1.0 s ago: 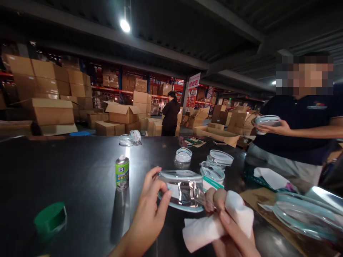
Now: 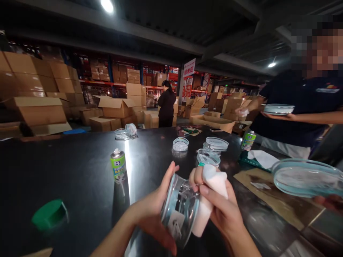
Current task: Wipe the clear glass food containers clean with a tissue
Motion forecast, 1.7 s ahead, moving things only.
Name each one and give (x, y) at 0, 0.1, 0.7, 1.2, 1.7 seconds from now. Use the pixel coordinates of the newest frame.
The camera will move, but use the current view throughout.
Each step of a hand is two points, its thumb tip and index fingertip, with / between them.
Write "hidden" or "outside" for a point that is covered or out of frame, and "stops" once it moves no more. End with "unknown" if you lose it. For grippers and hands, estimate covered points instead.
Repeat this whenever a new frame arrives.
clear glass food container with pale blue rim: (181, 211) (182, 210) (167, 184) (169, 186) (169, 186)
white tissue: (211, 194) (212, 193) (214, 195) (189, 190) (186, 197)
left hand: outside/(169, 163) outside/(170, 164) (170, 206)/(159, 151) (170, 205)/(162, 152) (169, 203)/(161, 153)
right hand: (205, 183)/(205, 185) (206, 181)/(206, 184) (211, 186)/(206, 184) (194, 201)/(184, 196) (192, 199)/(183, 193)

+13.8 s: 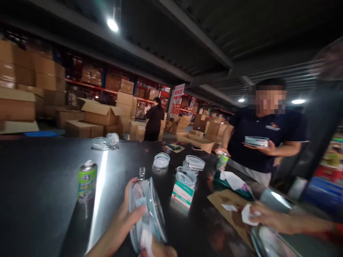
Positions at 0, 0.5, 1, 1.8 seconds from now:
clear glass food container with pale blue rim: (147, 216) (160, 198) (130, 167) (134, 172)
white tissue: hidden hidden (169, 188) (165, 181)
left hand: (145, 202)/(137, 180) (153, 202)/(142, 173) (114, 162)/(113, 158) (120, 173)/(119, 159)

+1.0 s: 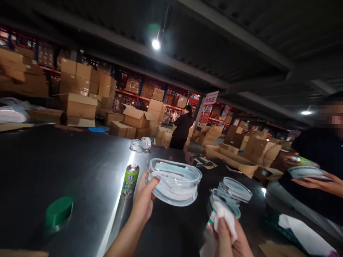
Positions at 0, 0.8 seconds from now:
white tissue: (221, 225) (211, 211)
left hand: (161, 174)/(157, 168) (165, 186)/(161, 170)
right hand: (215, 211)/(213, 203) (204, 204)/(206, 200)

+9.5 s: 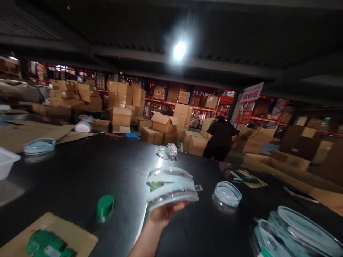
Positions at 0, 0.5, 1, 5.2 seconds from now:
clear glass food container with pale blue rim: (171, 188) (188, 208) (201, 227) hidden
left hand: (172, 188)/(175, 191) (181, 195)/(181, 199) (183, 198)/(183, 192) unknown

